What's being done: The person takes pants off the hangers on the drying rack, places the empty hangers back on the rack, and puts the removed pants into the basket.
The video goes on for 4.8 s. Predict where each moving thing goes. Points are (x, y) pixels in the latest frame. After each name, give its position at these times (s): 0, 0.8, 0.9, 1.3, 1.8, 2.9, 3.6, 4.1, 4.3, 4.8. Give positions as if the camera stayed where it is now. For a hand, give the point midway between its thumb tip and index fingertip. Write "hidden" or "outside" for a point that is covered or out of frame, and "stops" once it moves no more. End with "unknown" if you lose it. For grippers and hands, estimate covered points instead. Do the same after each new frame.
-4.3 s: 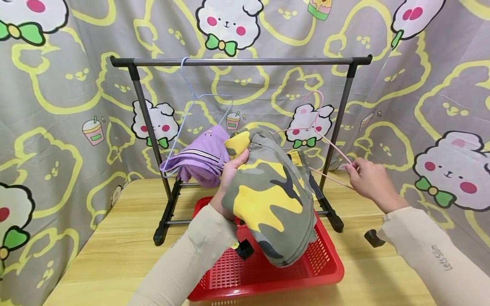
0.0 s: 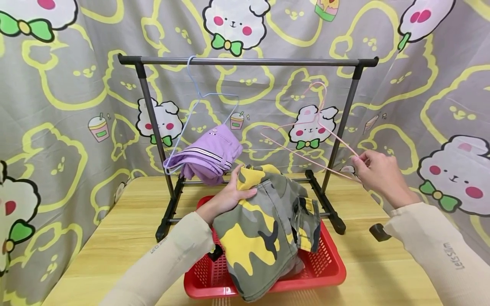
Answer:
pink hanger: (315, 133) (315, 131) (315, 131) (316, 130) (317, 126) (319, 113) (322, 109) (321, 107) stops
left hand: (248, 177) (246, 181) (245, 180) (248, 188) (248, 192) (249, 204) (254, 199) (253, 213) (252, 217) (259, 213)
right hand: (358, 162) (360, 159) (359, 159) (362, 157) (363, 152) (367, 141) (368, 135) (367, 132) (366, 131) (362, 130)

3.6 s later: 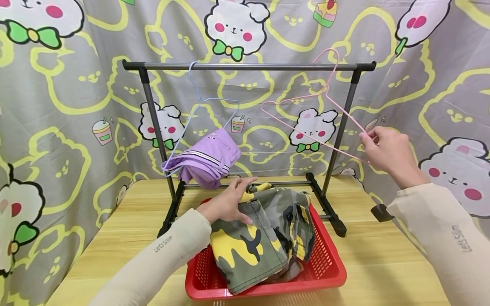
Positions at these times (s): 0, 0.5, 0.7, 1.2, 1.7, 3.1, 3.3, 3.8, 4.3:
pink hanger: (321, 112) (320, 110) (320, 109) (317, 108) (318, 108) (314, 110) (312, 111) (311, 114) (311, 117)
left hand: (255, 201) (254, 215) (252, 219) (259, 215) (274, 212) (275, 223) (275, 224) (274, 226) (272, 231)
right hand: (366, 137) (365, 135) (365, 134) (360, 132) (359, 133) (354, 131) (353, 132) (351, 134) (351, 137)

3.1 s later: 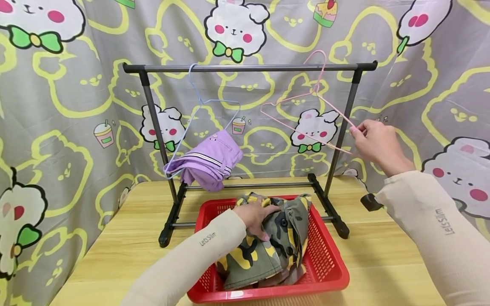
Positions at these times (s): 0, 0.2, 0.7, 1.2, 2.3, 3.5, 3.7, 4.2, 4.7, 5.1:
pink hanger: (314, 110) (313, 112) (312, 114) (312, 118) (312, 119) (308, 119) stops
left hand: (277, 225) (276, 226) (275, 228) (274, 233) (262, 243) (256, 199) (250, 191) (231, 166) (193, 144) (178, 141)
right hand: (355, 132) (354, 132) (353, 134) (352, 137) (353, 140) (366, 137) (372, 136) (387, 149) (383, 174) (373, 195)

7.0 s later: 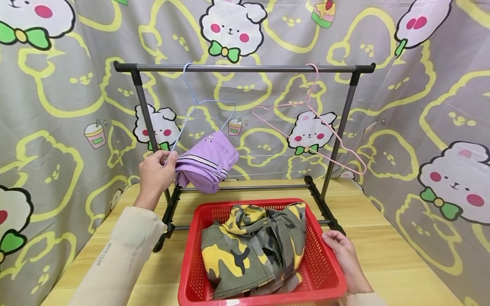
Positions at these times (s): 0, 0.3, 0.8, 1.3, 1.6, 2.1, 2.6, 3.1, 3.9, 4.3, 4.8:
left hand: (173, 154) (174, 160) (170, 160) (166, 159) (164, 159) (163, 158) (162, 157) stops

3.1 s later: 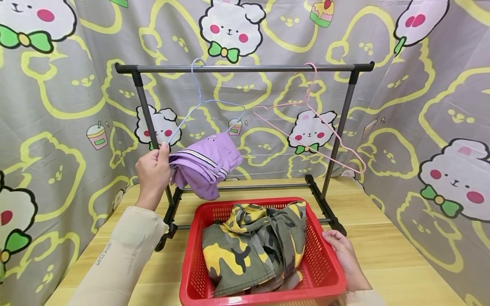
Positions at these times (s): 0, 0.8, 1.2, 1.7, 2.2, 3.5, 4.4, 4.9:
light blue hanger: (203, 122) (201, 120) (201, 118) (206, 118) (211, 122) (218, 125) (221, 127) (222, 129)
purple striped pants: (204, 165) (204, 163) (203, 162) (205, 163) (209, 166) (213, 169) stops
left hand: (161, 155) (160, 156) (159, 155) (159, 155) (162, 156) (164, 159) (166, 164) (166, 166)

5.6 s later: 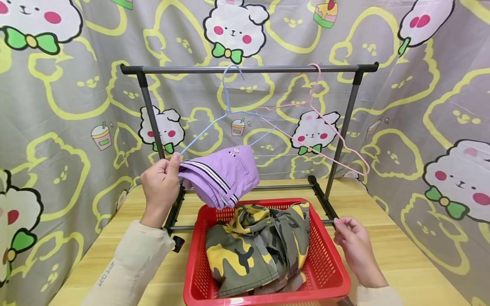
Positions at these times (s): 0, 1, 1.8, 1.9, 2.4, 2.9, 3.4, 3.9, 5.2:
right hand: (338, 223) (324, 202) (307, 194) (304, 192) (295, 188) (286, 184) (279, 180) (273, 178) (257, 170)

